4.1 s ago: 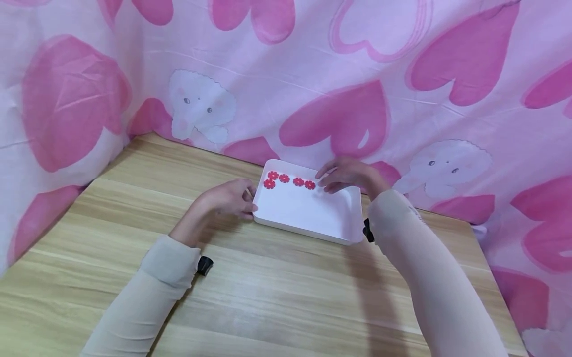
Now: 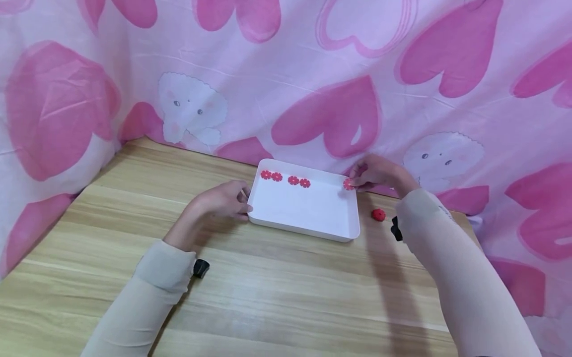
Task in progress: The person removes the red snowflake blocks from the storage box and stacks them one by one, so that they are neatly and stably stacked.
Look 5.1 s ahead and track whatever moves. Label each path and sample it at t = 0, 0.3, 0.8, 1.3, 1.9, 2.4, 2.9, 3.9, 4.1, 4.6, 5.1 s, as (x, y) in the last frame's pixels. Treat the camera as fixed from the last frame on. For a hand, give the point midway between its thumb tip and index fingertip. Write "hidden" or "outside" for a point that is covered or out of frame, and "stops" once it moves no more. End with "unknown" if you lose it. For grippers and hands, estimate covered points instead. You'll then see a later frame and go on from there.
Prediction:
red snowflake block: (349, 184) (363, 192) (380, 210) stops
red snowflake block: (305, 182) (305, 182) (305, 182) (305, 182) (305, 182) (305, 182) (305, 182) (303, 190) (304, 191) (311, 191) (324, 186)
right hand: (352, 183) (367, 192) (384, 208) (382, 212) (362, 190) (334, 180) (310, 184) (304, 192) (305, 193) (315, 189) (328, 185)

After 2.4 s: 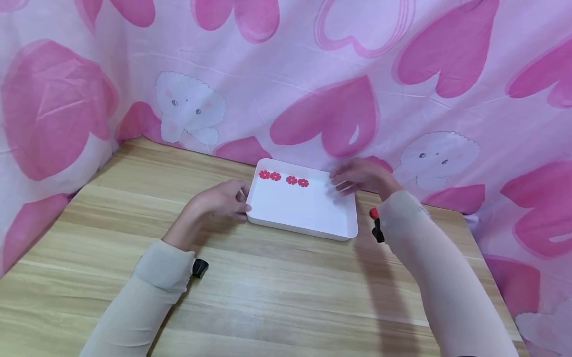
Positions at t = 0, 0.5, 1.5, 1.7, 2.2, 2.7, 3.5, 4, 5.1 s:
red snowflake block: (303, 182) (303, 182) (301, 190) (303, 191) (310, 190) (323, 186) (355, 189) (379, 204) (377, 211)
right hand: (333, 179) (308, 184) (303, 192) (304, 193) (313, 189) (326, 185) (359, 188) (383, 205) (371, 192)

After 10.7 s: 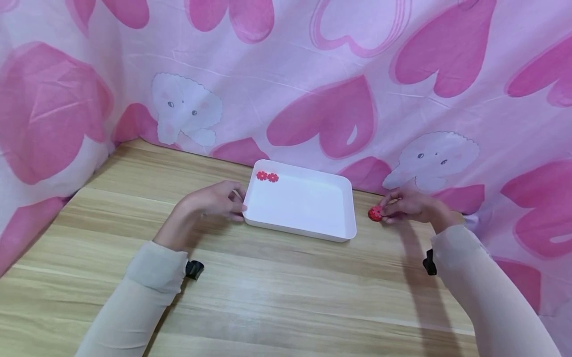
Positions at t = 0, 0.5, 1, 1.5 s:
right hand: (383, 213) (381, 203) (355, 185) (326, 175)

